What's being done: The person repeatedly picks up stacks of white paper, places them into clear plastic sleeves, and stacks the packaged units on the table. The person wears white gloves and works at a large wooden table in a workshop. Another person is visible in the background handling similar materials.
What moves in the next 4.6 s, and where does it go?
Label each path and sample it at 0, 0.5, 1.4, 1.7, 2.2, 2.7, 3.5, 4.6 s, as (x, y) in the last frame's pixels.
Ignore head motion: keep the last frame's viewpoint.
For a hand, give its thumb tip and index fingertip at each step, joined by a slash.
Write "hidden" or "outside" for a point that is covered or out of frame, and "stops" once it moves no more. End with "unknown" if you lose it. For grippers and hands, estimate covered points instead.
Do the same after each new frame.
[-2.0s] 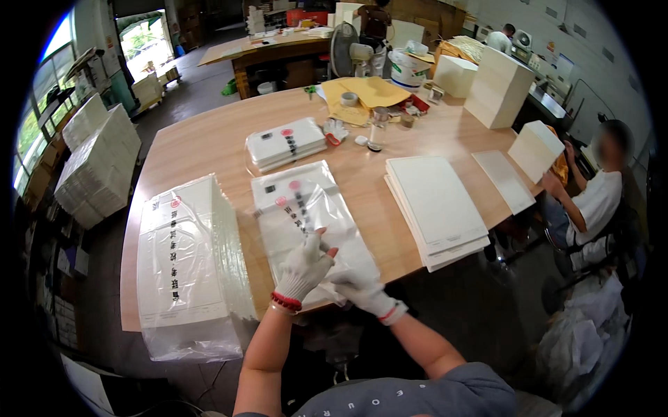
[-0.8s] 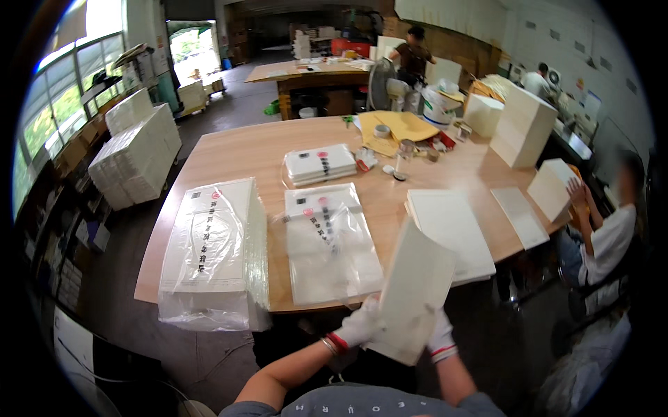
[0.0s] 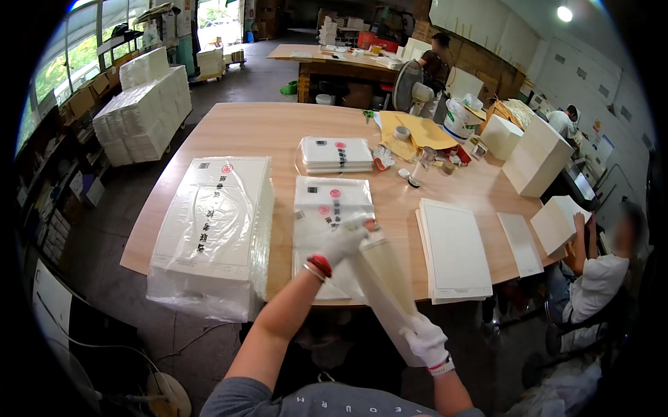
white paper stack: (386, 297) (340, 294) (338, 312) (334, 316) (237, 212) (209, 211) stops
clear printed plastic sleeve: (334, 242) (340, 250) (336, 318) (333, 321) (235, 223) (206, 221) stops
clear printed plastic sleeve: hidden (339, 237) (339, 237) (339, 237) (339, 237) (339, 237) (344, 231) (366, 240)
left hand: (373, 232)/(376, 224) (339, 280)/(346, 269) (292, 379)/(295, 373) (304, 376)/(304, 374) (171, 294)/(179, 297) (228, 326)/(231, 325) (336, 268)/(334, 268) (341, 274)/(342, 252)
right hand: (403, 332)/(407, 319) (376, 274)/(392, 264) (386, 385)/(382, 374) (402, 379)/(397, 370) (288, 292)/(282, 284) (295, 325)/(289, 326) (347, 274)/(345, 274) (432, 294)/(444, 277)

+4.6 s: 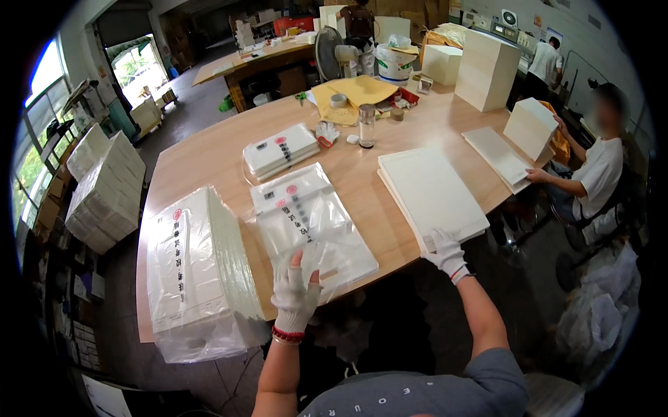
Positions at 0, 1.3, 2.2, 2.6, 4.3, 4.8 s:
white paper stack: (432, 195) (410, 247) (383, 274) (352, 270) (339, 314) (175, 258)
clear printed plastic sleeve: (308, 238) (305, 243) (297, 238) (314, 232) (340, 320) (178, 270)
left hand: (314, 272)/(302, 253) (349, 269)/(340, 257) (314, 233)/(313, 226) (364, 266)/(360, 247) (335, 377)/(333, 376) (151, 336)/(151, 331)
right hand: (425, 249)/(429, 229) (413, 280)/(416, 268) (412, 304)/(412, 288) (359, 272)/(373, 258) (413, 337)/(403, 335) (239, 322)/(237, 323)

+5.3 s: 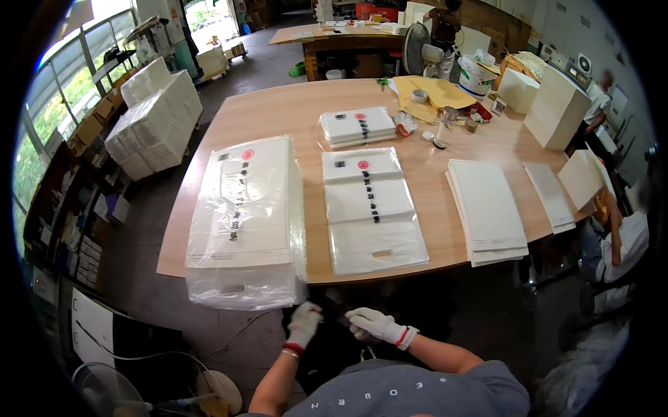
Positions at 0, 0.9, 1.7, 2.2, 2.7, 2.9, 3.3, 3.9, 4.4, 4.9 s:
white paper stack: (488, 205) (488, 205) (488, 205) (493, 207) (461, 275) (460, 270) (483, 261) (396, 280) (383, 287) (385, 293)
clear printed plastic sleeve: (373, 208) (374, 204) (379, 217) (380, 221) (380, 221) (380, 221) (374, 221) (380, 230) (377, 248) (381, 285)
left hand: (312, 311)/(314, 310) (363, 218)/(366, 222) (390, 243)/(390, 220) (435, 288)/(439, 281) (427, 299)/(423, 285) (436, 320)/(435, 291) (409, 253)/(398, 223) (411, 272)/(415, 257) (342, 269)/(338, 263) (340, 344)/(336, 338)
right hand: (353, 318)/(345, 317) (388, 239)/(387, 242) (409, 275)/(407, 266) (476, 234)/(483, 234) (481, 289)/(473, 286) (456, 292)/(447, 282) (470, 300)/(472, 289) (422, 268)/(440, 253) (423, 268)/(431, 246) (426, 341)/(434, 314)

